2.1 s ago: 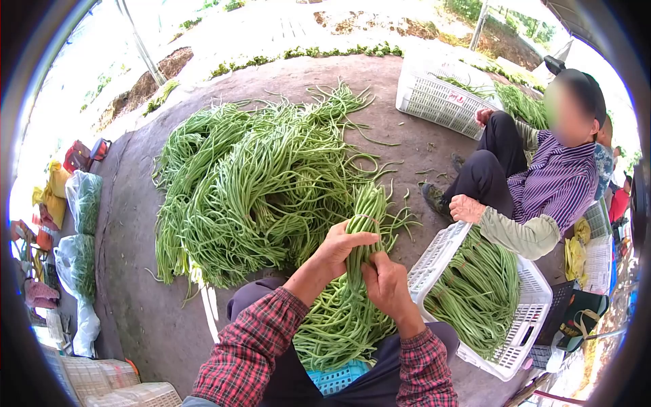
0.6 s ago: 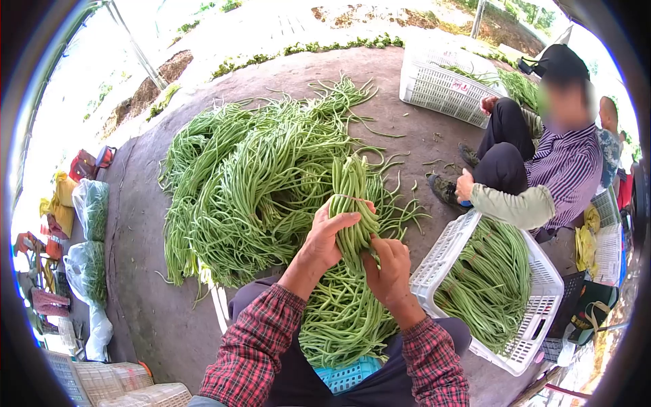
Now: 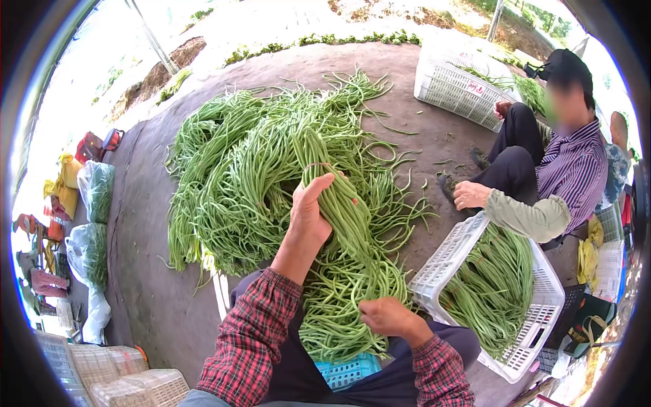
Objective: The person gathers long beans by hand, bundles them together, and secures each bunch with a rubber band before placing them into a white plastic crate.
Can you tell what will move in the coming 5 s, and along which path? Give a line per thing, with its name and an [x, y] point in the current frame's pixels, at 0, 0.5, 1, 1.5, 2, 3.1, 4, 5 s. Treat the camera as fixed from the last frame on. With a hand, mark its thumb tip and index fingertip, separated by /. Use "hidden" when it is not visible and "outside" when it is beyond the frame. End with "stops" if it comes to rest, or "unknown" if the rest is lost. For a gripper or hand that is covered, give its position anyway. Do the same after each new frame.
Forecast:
bundle of long green beans with rubber band: [341, 209] [366, 220] [389, 231] [377, 229] [369, 218] [374, 241] [385, 252] [376, 265]
left hand: [330, 177]/[337, 172] [365, 193]/[360, 186] [366, 220]/[370, 191] [382, 217]/[380, 205] [365, 200]/[365, 189] [392, 236]/[392, 219] [391, 255]/[399, 228] [389, 288]/[414, 244]
right hand: [364, 317]/[369, 313] [362, 250]/[377, 217] [389, 261]/[378, 245] [385, 249]/[377, 249] [394, 250]/[399, 239] [389, 255]/[388, 253] [391, 271]/[392, 277] [383, 278]/[375, 280]

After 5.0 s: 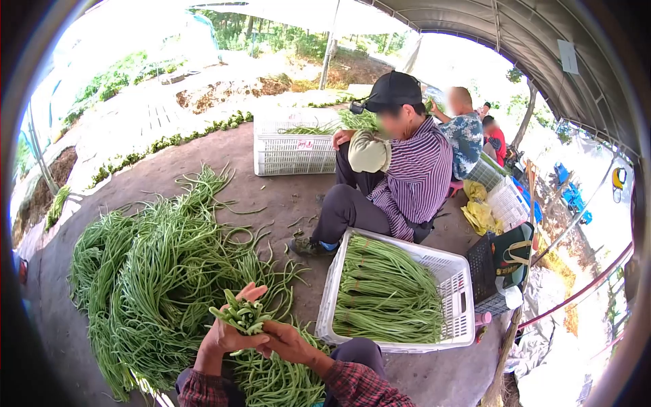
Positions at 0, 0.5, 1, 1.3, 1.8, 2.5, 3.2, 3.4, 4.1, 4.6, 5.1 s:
bundle of long green beans with rubber band: [249, 328] [256, 318] [255, 322] [251, 320] [255, 316] [226, 303] [233, 301] [244, 300] [245, 312] [241, 300] [235, 305]
left hand: [267, 339]/[265, 301] [272, 331]/[260, 291] [269, 338]/[265, 304] [268, 339]/[262, 305] [259, 324]/[259, 295] [221, 293]/[216, 282] [251, 295]/[240, 286] [257, 299]/[244, 288] [242, 301]/[247, 289] [254, 300]/[249, 289] [225, 285]/[238, 286]
right hand: [261, 335]/[258, 339] [271, 323]/[269, 334] [269, 325]/[266, 334] [267, 325]/[265, 336] [267, 320]/[263, 320] [271, 344]/[281, 351] [248, 338]/[252, 303] [254, 324]/[252, 295] [260, 320]/[251, 308] [253, 314]/[254, 308] [275, 304]/[275, 300]

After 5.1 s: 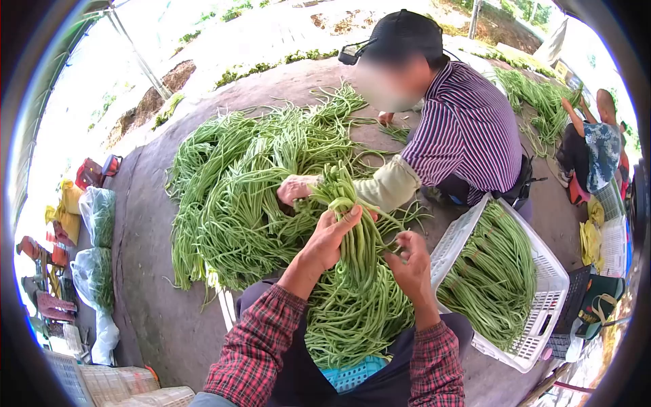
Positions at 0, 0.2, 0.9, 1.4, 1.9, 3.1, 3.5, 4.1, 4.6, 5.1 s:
bundle of long green beans with rubber band: [357, 232] [363, 231] [370, 233] [367, 238] [376, 249] [347, 226] [361, 232] [363, 236] [351, 233] [354, 225]
left hand: [357, 207]/[370, 213] [366, 213]/[374, 207] [384, 250]/[385, 221] [376, 262]/[382, 223] [389, 267]/[390, 239] [348, 202]/[351, 199] [374, 223]/[369, 205] [372, 221]/[373, 213] [341, 196]/[347, 199] [347, 219]/[355, 190]
right hand: [400, 246]/[403, 240] [384, 259]/[388, 250] [390, 250]/[390, 248] [383, 251]/[382, 245] [387, 251]/[384, 247] [360, 280]/[361, 273] [374, 259]/[374, 254] [376, 260]/[379, 262] [375, 289]/[381, 293] [359, 279]/[362, 275]

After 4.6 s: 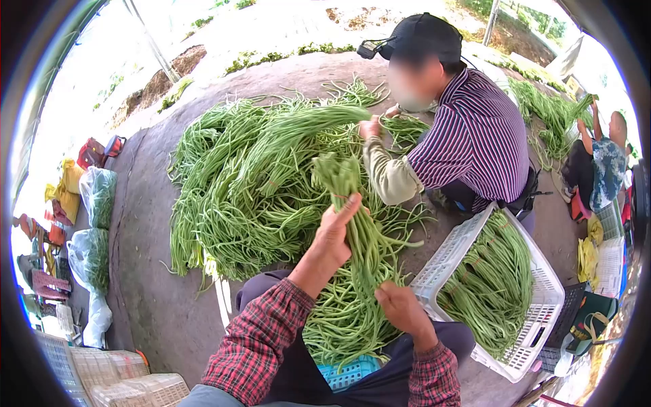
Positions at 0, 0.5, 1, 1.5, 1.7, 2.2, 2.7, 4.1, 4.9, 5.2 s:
bundle of long green beans with rubber band: [360, 232] [364, 225] [371, 233] [374, 232] [372, 235] [370, 239] [371, 235] [357, 271] [365, 251] [363, 257]
left hand: [354, 194]/[358, 197] [358, 218]/[368, 189] [380, 228]/[377, 200] [376, 232]/[380, 202] [376, 230]/[378, 203] [371, 233]/[378, 208] [374, 210]/[370, 204] [347, 271]/[382, 235] [378, 250]/[373, 225] [365, 260]/[373, 225]
right hand: [379, 290]/[384, 295] [364, 279]/[368, 275] [365, 268]/[369, 263] [377, 254]/[380, 252] [387, 249]/[391, 246] [389, 247]/[386, 249] [375, 263]/[377, 262] [354, 302]/[385, 269] [355, 293]/[369, 285] [370, 282]/[391, 257]

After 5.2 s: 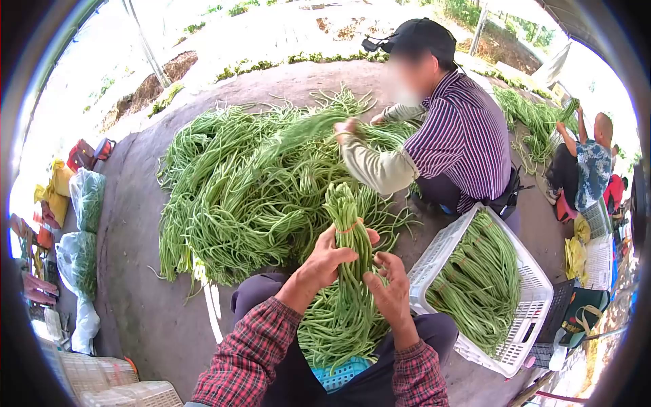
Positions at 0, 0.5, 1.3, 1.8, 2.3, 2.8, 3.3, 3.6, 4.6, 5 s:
bundle of long green beans with rubber band: [353, 252] [358, 258] [357, 242] [358, 240] [361, 240] [359, 239] [352, 234] [356, 236] [358, 246] [352, 236]
left hand: [356, 254]/[363, 222] [361, 261]/[371, 220] [356, 241]/[368, 234] [347, 248]/[370, 236] [352, 250]/[370, 232] [355, 247]/[366, 229] [348, 246]/[363, 219] [351, 246]/[368, 220] [357, 243]/[360, 228] [360, 244]/[360, 228]
right hand: [361, 277]/[380, 254] [356, 276]/[355, 257] [373, 267]/[375, 258] [371, 267]/[374, 255] [374, 267]/[377, 260] [378, 262]/[378, 256] [365, 269]/[370, 242] [373, 266]/[369, 252] [390, 256]/[386, 248] [372, 264]/[377, 258]

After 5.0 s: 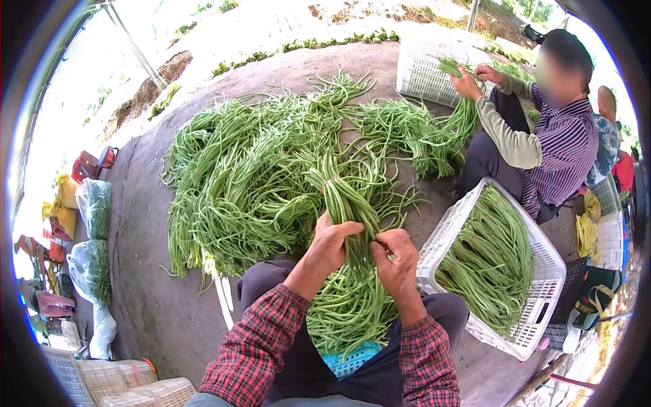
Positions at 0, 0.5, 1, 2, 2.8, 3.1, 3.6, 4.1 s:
bundle of long green beans with rubber band: [352, 217] [351, 216] [352, 228] [334, 205] [337, 206] [340, 205] [350, 209] [327, 215]
left hand: [360, 225]/[360, 208] [356, 205]/[355, 204] [354, 210]/[352, 209] [338, 213]/[345, 190] [345, 203]/[346, 193] [349, 218]/[353, 190] [364, 222]/[358, 191] [323, 223]/[343, 192]
right hand: [374, 244]/[379, 238] [370, 250]/[373, 246] [361, 279]/[365, 275] [361, 248]/[361, 234] [365, 238]/[358, 244] [371, 233]/[377, 213] [366, 242]/[369, 235] [376, 246]/[387, 229]

